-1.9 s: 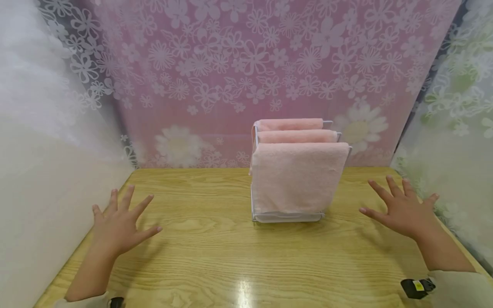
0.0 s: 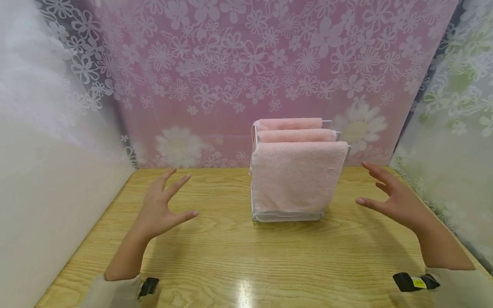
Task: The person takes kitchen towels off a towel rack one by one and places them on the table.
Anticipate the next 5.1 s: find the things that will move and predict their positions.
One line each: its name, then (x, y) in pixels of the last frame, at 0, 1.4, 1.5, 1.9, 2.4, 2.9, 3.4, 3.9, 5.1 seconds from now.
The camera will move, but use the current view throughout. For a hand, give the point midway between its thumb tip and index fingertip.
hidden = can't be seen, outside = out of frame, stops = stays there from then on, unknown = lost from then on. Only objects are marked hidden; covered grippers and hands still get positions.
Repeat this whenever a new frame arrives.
left hand: (199, 194) (234, 180) (237, 179) (247, 175) (261, 168) (275, 157) (287, 154) (296, 154) (300, 153)
right hand: (364, 182) (350, 169) (349, 169) (346, 166) stops

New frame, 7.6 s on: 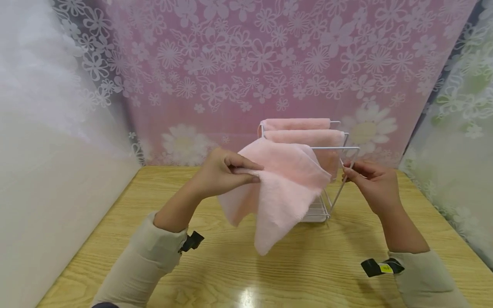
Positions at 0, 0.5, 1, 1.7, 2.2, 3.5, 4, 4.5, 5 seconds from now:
pink kitchen towel: (276, 188) (246, 207) (231, 200) (215, 190) (212, 186) (221, 191) (222, 187) stops
left hand: (265, 176) (247, 179) (232, 173) (216, 165) (215, 162) (225, 166) (224, 160) (221, 162) (221, 164)

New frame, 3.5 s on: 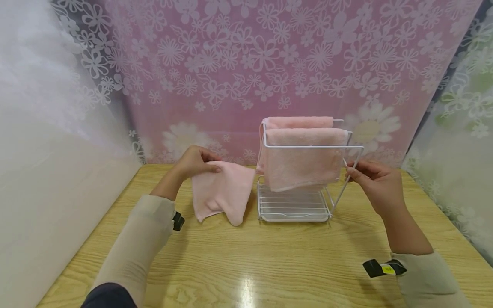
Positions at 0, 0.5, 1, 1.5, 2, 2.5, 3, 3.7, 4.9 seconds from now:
pink kitchen towel: (222, 190) (224, 186) (225, 184) (225, 184) (226, 186) (229, 185) (229, 185) (230, 186) (232, 180)
left hand: (227, 165) (225, 159) (222, 161) (222, 163) (221, 166) (227, 173) (224, 172) (232, 187) (234, 177)

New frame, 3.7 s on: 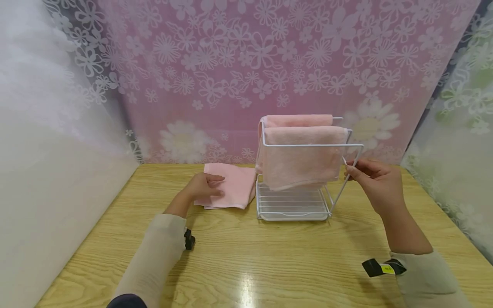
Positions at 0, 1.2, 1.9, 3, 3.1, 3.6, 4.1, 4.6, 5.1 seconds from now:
pink kitchen towel: (228, 186) (231, 180) (239, 183) stops
left hand: (230, 186) (232, 176) (234, 171) (248, 161) (250, 160) (256, 153) (261, 148) (275, 141) (289, 137)

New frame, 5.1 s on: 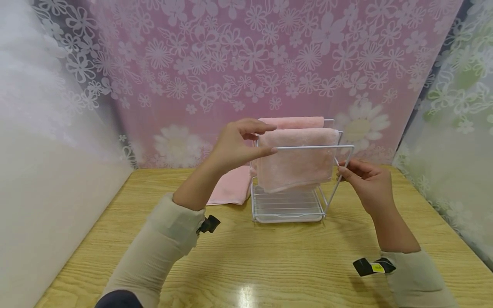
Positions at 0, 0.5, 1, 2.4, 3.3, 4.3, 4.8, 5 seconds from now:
pink kitchen towel: (297, 158) (297, 158) (297, 158) (297, 158) (297, 154) (296, 145) (290, 141) (287, 142)
left hand: (280, 139) (293, 133) (299, 131) (303, 135) (303, 129) (293, 133) (276, 137) (269, 141)

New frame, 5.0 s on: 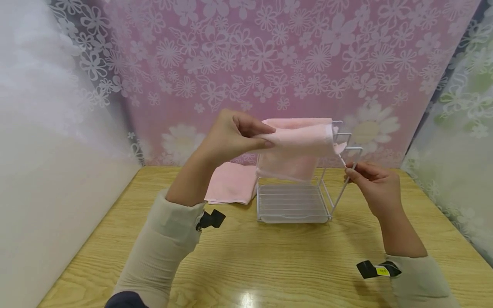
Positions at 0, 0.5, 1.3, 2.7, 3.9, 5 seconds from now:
pink kitchen towel: (296, 143) (285, 149) (233, 166) (177, 185) (175, 196) (181, 188)
left hand: (278, 141) (253, 142) (208, 142) (176, 161) (177, 171) (185, 169)

